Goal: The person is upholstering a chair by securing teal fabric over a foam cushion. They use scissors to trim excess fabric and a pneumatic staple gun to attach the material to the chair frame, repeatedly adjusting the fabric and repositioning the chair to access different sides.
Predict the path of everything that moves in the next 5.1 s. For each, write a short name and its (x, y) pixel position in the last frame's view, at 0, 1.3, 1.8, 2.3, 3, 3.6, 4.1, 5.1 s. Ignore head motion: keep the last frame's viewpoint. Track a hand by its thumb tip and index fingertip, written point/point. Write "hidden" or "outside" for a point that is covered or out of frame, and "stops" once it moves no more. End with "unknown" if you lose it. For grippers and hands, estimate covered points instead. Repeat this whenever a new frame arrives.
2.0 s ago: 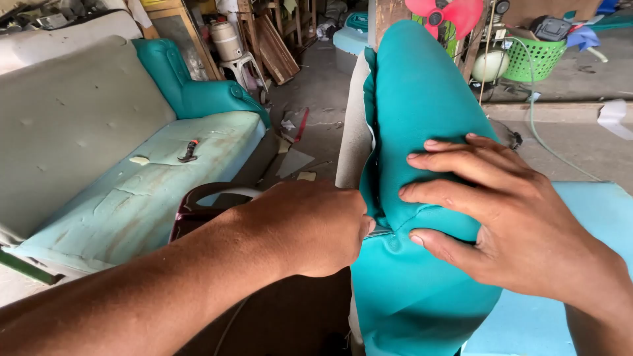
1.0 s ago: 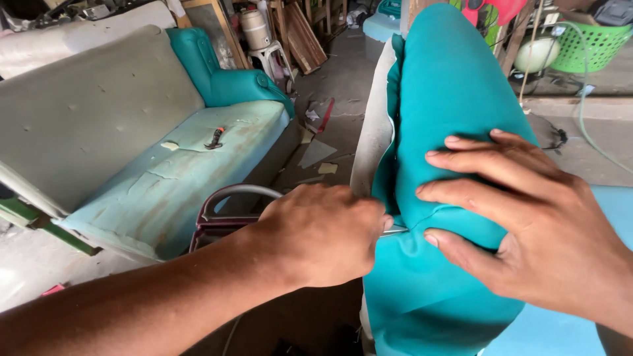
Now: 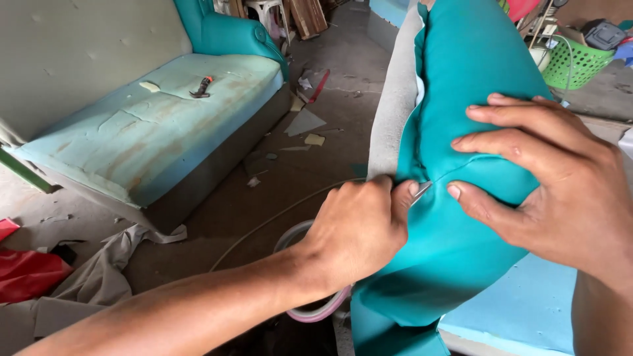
pink-handled scissors: (331, 282) (331, 277) (285, 279) (248, 280) (343, 204) (350, 221) (417, 148) (396, 155)
teal upholstery fabric: (460, 173) (463, 176) (469, 180) (462, 173) (468, 183) (464, 182) (459, 189) (461, 182)
left hand: (415, 185)/(389, 211) (331, 233)/(347, 256) unknown
right hand: (453, 179)/(459, 145) (461, 178)/(474, 130) (457, 188)/(456, 161) (449, 191)/(456, 157) (455, 200)/(461, 167) (450, 198)/(463, 167) (449, 198)/(457, 154) (446, 197)/(459, 148)

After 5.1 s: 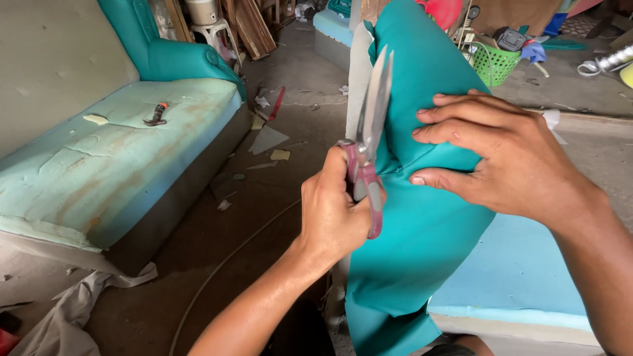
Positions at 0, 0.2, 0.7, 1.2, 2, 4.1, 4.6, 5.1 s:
pink-handled scissors: (366, 153) (335, 153) (299, 186) (299, 158) (330, 139) hidden outside outside
pneumatic staple gun: (250, 345) (250, 345) (250, 345) (250, 345) (250, 345) (250, 345) (250, 345) (241, 325)
teal upholstery fabric: (425, 168) (417, 170) (417, 175) (428, 174) (434, 176) (451, 180) (446, 184) (444, 178)
left hand: (373, 189)/(360, 176) (376, 175)/(355, 173) (282, 224)/(275, 219) (225, 169)/(231, 177) (226, 164)/(240, 182) unknown
right hand: (415, 183)/(419, 139) (416, 177)/(406, 138) (425, 158)/(417, 136) (389, 157)/(394, 163) (383, 162)/(390, 172) (382, 242)/(376, 234) (386, 253)/(387, 248) (366, 231)/(370, 224)

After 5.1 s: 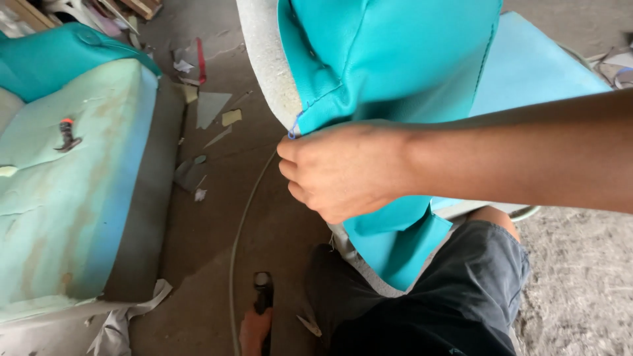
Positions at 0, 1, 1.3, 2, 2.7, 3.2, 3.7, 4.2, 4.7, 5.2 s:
pneumatic staple gun: (262, 307) (325, 323) (363, 324) (389, 306) outside (347, 335) (353, 309) (379, 345) (358, 276) (205, 274)
teal upholstery fabric: (396, 74) (380, 89) (382, 88) (383, 91) (394, 111) (389, 116) (379, 113) (406, 159) (406, 159) outside
left hand: (263, 338)/(254, 342) (255, 347)/(281, 290) (297, 324)/(303, 267) (305, 290)/(313, 257) outside/(350, 326) (317, 320)/(326, 290) (327, 291)/(329, 276) outside/(347, 326) (416, 316)/(367, 277) (352, 240)/(313, 221)
right hand: (330, 181)/(333, 169) (317, 194)/(340, 199) (316, 190)/(334, 191) (313, 190)/(330, 200) (375, 216)/(366, 211) (337, 211)/(354, 220) (324, 225)/(342, 225) (312, 109)/(252, 54) (376, 25)/(314, 24) (382, 104)/(338, 100)

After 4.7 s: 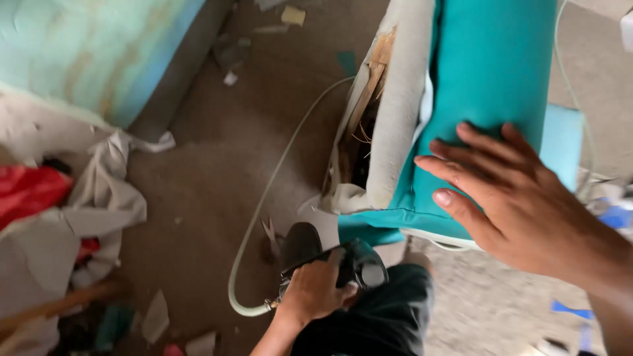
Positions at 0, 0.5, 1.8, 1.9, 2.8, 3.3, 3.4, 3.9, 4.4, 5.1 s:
pneumatic staple gun: (346, 267) (316, 236) (316, 198) (322, 217) (425, 231) (421, 230) (420, 228) (419, 229) (403, 280) (407, 244)
teal upholstery fabric: (470, 124) (482, 39) (454, 120) (454, 123) (451, 130) (457, 125) (455, 125) (453, 126) (463, 138) (456, 139)
left hand: (354, 288)/(341, 251) (353, 246)/(340, 224) (344, 202)/(322, 204) (343, 229)/(323, 236) (445, 278)/(442, 287) (433, 289)/(432, 300) (430, 288)/(430, 301) (427, 294)/(430, 310) (397, 335)/(404, 349) (411, 304)/(417, 321)
right hand: (442, 202)/(419, 161) (420, 199)/(400, 180) (400, 180)/(370, 154) (396, 180)/(371, 153) (385, 180)/(372, 164) (389, 173)/(374, 157) (391, 174)/(374, 158) (379, 168)/(372, 156) (399, 182)/(387, 185) (377, 174)/(377, 166)

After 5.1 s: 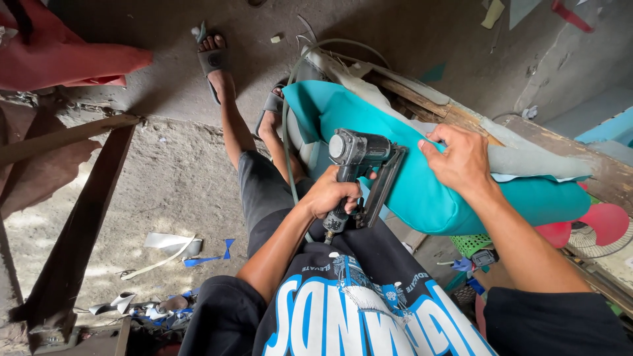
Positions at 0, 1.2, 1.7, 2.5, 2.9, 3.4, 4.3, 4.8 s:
pneumatic staple gun: (360, 170) (355, 179) outside outside outside outside stops
teal upholstery fabric: (455, 201) (467, 203) (493, 206) (457, 191) (490, 200) (473, 191) (509, 199) (501, 201)
left hand: (366, 193)/(357, 200) (377, 210)/(369, 218) (98, 234)/(69, 234) (10, 150)/outside outside unknown
right hand: (423, 144)/(433, 145) (427, 138)/(427, 132) (450, 172)/(465, 159) (421, 157)/(418, 154) (418, 181)/(446, 171) (416, 171)/(434, 167) (434, 173)/(446, 168) (418, 205)/(464, 209)

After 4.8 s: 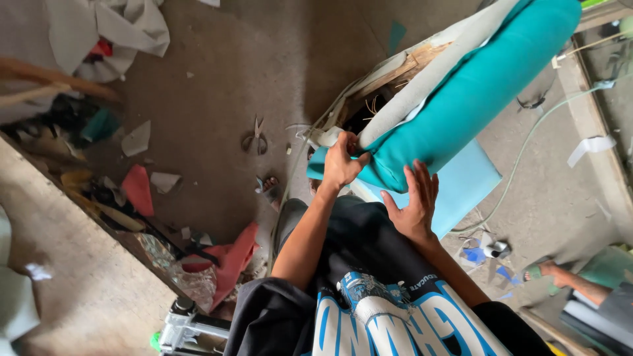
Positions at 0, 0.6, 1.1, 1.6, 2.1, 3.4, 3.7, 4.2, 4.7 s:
pneumatic staple gun: (193, 331) (193, 331) (193, 331) (193, 331) (193, 331) (196, 346) (252, 239) (320, 159) (323, 147)
teal upholstery fabric: (450, 119) (456, 112) (447, 112) (447, 109) (443, 113) (421, 141) (434, 122) (428, 136) (428, 136)
left hand: (368, 156)/(356, 143) (368, 159)/(356, 145) (366, 158)/(362, 151) (368, 153)/(365, 150) (365, 148)/(360, 146) (221, 332)/(194, 342) (273, 263)/(245, 239) (304, 171)/(326, 154) (304, 142)/(331, 138)
right hand: (382, 190)/(404, 166) (376, 163)/(380, 153) (378, 159)/(377, 156) (388, 145)/(385, 139) (376, 160)/(384, 144) (379, 149)/(386, 143) (373, 164)/(377, 148) (366, 161)/(372, 154) (363, 167)/(380, 170)

